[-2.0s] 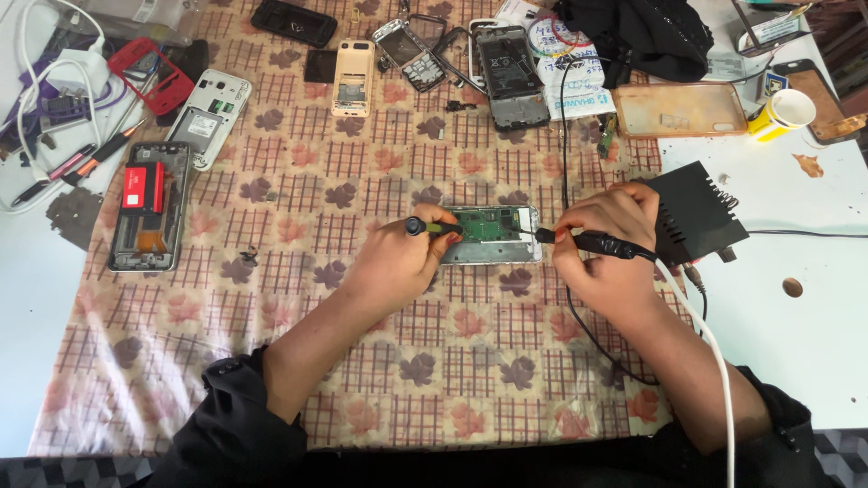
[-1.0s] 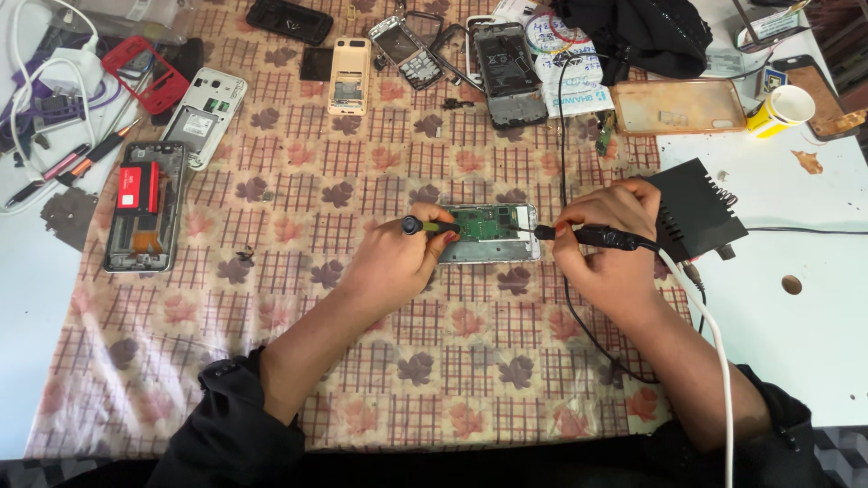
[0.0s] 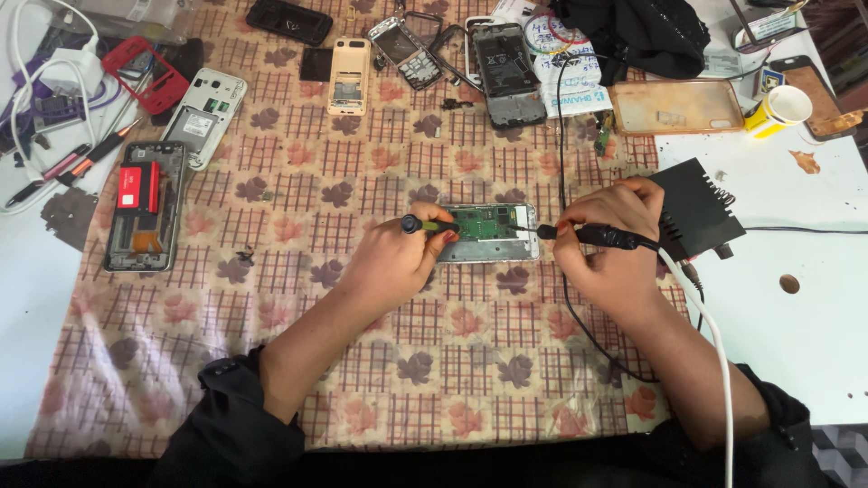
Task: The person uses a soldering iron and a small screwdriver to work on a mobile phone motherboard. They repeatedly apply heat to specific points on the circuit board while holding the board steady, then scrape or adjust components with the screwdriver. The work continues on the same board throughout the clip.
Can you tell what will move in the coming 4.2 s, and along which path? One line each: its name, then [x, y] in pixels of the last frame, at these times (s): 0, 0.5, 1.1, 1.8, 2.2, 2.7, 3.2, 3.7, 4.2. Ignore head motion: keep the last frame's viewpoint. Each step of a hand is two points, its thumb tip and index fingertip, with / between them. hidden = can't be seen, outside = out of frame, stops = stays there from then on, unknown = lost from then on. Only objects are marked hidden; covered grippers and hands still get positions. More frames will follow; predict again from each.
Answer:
black soldering iron with white cord: [594, 235] [600, 215] [596, 221] [597, 221] [596, 222] [598, 223] [596, 224] [589, 240] [588, 241]
right hand: [566, 229]/[569, 229] [576, 212]/[576, 212] [573, 220]/[575, 219] [574, 218]/[575, 219] [573, 221]/[574, 222] [574, 220]/[576, 224] [571, 221]/[573, 225] [561, 233]/[565, 231] [557, 232]/[563, 233]

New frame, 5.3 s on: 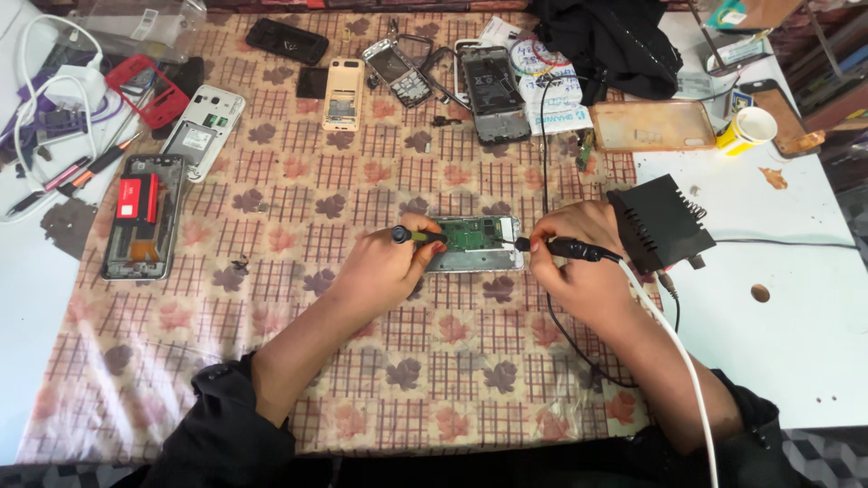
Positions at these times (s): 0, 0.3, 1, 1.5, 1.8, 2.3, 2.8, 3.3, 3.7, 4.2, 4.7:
black soldering iron with white cord: [566, 248] [561, 253] [565, 247] [562, 239] [564, 241] [565, 244] [561, 249] [580, 228] [583, 226] [576, 234] [577, 233]
right hand: [536, 240]/[539, 239] [532, 248]/[535, 241] [532, 242]/[539, 233] [532, 242]/[562, 219] [534, 246]/[557, 228] [537, 247]/[549, 234] [531, 251]/[534, 243] [554, 226]/[579, 214] [562, 225]/[586, 214] [554, 233]/[576, 223] [553, 230]/[577, 217]

